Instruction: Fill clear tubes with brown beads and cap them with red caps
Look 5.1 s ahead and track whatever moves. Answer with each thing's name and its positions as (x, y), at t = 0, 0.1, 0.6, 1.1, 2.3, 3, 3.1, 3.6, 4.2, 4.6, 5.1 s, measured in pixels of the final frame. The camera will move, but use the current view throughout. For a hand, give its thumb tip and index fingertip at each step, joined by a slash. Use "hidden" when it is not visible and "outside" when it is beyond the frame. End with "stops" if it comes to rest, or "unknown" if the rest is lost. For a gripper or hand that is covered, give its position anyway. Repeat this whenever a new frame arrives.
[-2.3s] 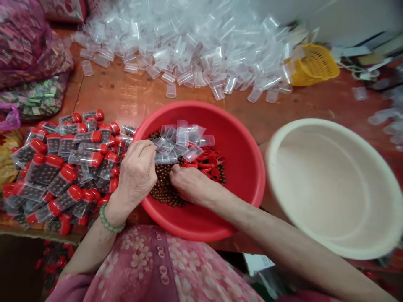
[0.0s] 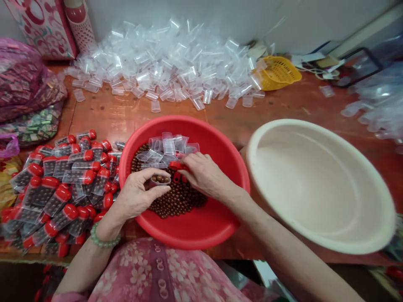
clear tube with brown beads: (160, 180) (161, 181) (151, 172) (149, 173) (159, 173) (158, 170) (158, 171) stops
red cap: (176, 165) (180, 164) (164, 168) (174, 177) (175, 159) (171, 156) (170, 159) (170, 163) (167, 168) (176, 165) (169, 167)
left hand: (172, 189)/(173, 181) (171, 189)/(172, 180) (167, 176)/(160, 169) (166, 177)/(159, 174) (164, 183)/(166, 162) (165, 180)/(167, 165) (165, 180)/(168, 166) (168, 181)/(170, 169) stops
right hand: (181, 169)/(181, 170) (180, 169)/(181, 169) (172, 178)/(162, 171) (166, 183)/(174, 168) (178, 158)/(170, 150) (170, 156)/(167, 149) (170, 158)/(165, 152) (169, 164)/(162, 160) (167, 167)/(160, 169) (179, 168)/(171, 168) (169, 168)/(162, 167)

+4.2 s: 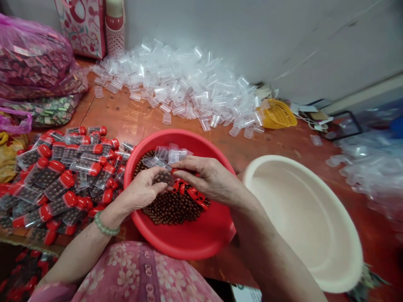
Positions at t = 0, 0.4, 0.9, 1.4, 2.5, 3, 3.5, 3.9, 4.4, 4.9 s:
clear tube with brown beads: (164, 179) (167, 177) (165, 178) (165, 176) (165, 175) (161, 182) (159, 184) (169, 177) (135, 147) (112, 146)
red cap: (175, 174) (185, 173) (178, 173) (178, 164) (169, 163) (165, 166) (164, 172) (176, 165) (133, 135) (116, 140)
left hand: (170, 186)/(176, 177) (172, 185)/(174, 177) (172, 185)/(175, 178) (160, 160)/(174, 171) (173, 180)/(175, 167) (169, 172)/(175, 165) (156, 152)/(182, 174) (151, 152)/(170, 169) (148, 184)/(140, 160) (154, 187)/(157, 185)
right hand: (176, 173)/(168, 173) (188, 175)/(179, 174) (178, 174)/(171, 172) (179, 166)/(175, 157) (152, 186)/(167, 154) (149, 193)/(164, 156) (150, 190)/(159, 165) (165, 174)/(188, 150) (131, 158)/(127, 134) (117, 157)/(117, 143)

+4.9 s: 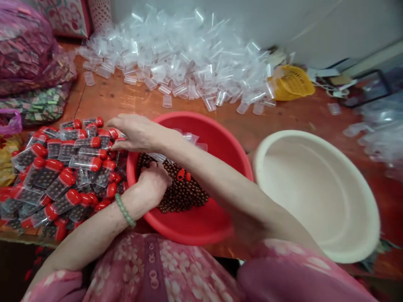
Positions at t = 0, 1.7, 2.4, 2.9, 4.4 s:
clear tube with brown beads: hidden hidden (189, 193) (199, 187) (213, 178)
clear tube with brown beads: hidden hidden (169, 175) (160, 176) hidden
left hand: (158, 178)/(161, 175) (163, 183)/(162, 186) (166, 181)/(165, 175) (159, 188)/(159, 182) (186, 210)/(201, 205)
right hand: (115, 151)/(114, 136) (176, 205)/(167, 204) (189, 203)/(179, 191) (199, 196)/(188, 182) (209, 186)/(205, 175)

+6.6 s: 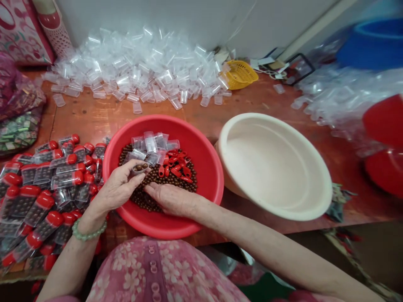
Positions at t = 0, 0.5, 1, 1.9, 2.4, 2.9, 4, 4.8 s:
clear tube with brown beads: (140, 170) (142, 171) (142, 170) (130, 162) (129, 158) (128, 158) (127, 160) (126, 162)
red cap: hidden hidden hidden (161, 160) (143, 153) (159, 152) (138, 140) (126, 145)
left hand: (147, 175)/(150, 169) (148, 175)/(153, 172) (148, 173)/(152, 169) (145, 170)/(147, 159) (146, 158)/(142, 147) (146, 155)/(144, 153) (125, 159)/(140, 151) (126, 163)/(134, 159)
right hand: (160, 200)/(148, 195) (158, 202)/(150, 204) (164, 178)/(159, 179) (163, 163)/(163, 165) (146, 157)/(142, 163) (153, 155)/(163, 146) (137, 142)/(138, 138) (126, 146)/(127, 143)

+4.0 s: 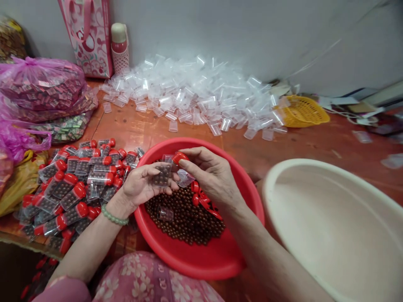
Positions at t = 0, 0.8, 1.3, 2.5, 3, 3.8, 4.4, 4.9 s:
clear tube with brown beads: (162, 174) (160, 175) (155, 178) (157, 177) (157, 175) (155, 177) (156, 182) (155, 181)
red cap: (179, 159) (165, 160) (160, 163) (159, 169) (159, 167) (155, 167) stops
left hand: (161, 173)/(176, 169) (160, 177)/(168, 175) (161, 177)/(164, 178) (174, 191)/(167, 185) (172, 190)/(164, 183) (169, 187)/(168, 185) (169, 190)/(168, 185) (152, 151)/(178, 158)
right hand: (179, 161)/(179, 156) (165, 161)/(166, 158) (161, 164)/(161, 162) (161, 170)/(163, 168) (161, 166)/(165, 168) (148, 191)/(150, 160) (150, 189)/(149, 166) unknown

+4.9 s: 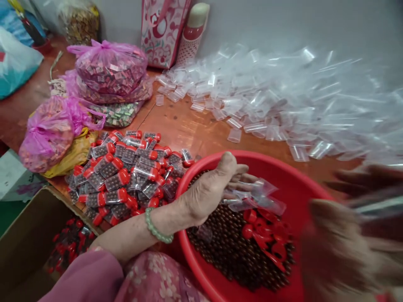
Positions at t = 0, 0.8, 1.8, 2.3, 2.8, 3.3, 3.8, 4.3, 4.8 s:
clear tube with brown beads: (218, 193) (215, 190) (117, 154) hidden hidden hidden hidden hidden hidden
red cap: (223, 179) (220, 175) (124, 150) hidden hidden hidden hidden hidden hidden
clear tube with brown beads: (205, 233) (205, 233) (210, 229) (199, 226) (194, 219) (233, 219) (238, 210) (226, 202) (230, 211)
left hand: (227, 156)/(257, 174) (209, 155)/(242, 180) (134, 155)/(131, 155) (149, 168)/(146, 153) (179, 188)/(181, 181) (236, 233)/(242, 198) (263, 224)/(262, 205) (254, 223)/(259, 217) (252, 233)/(254, 220)

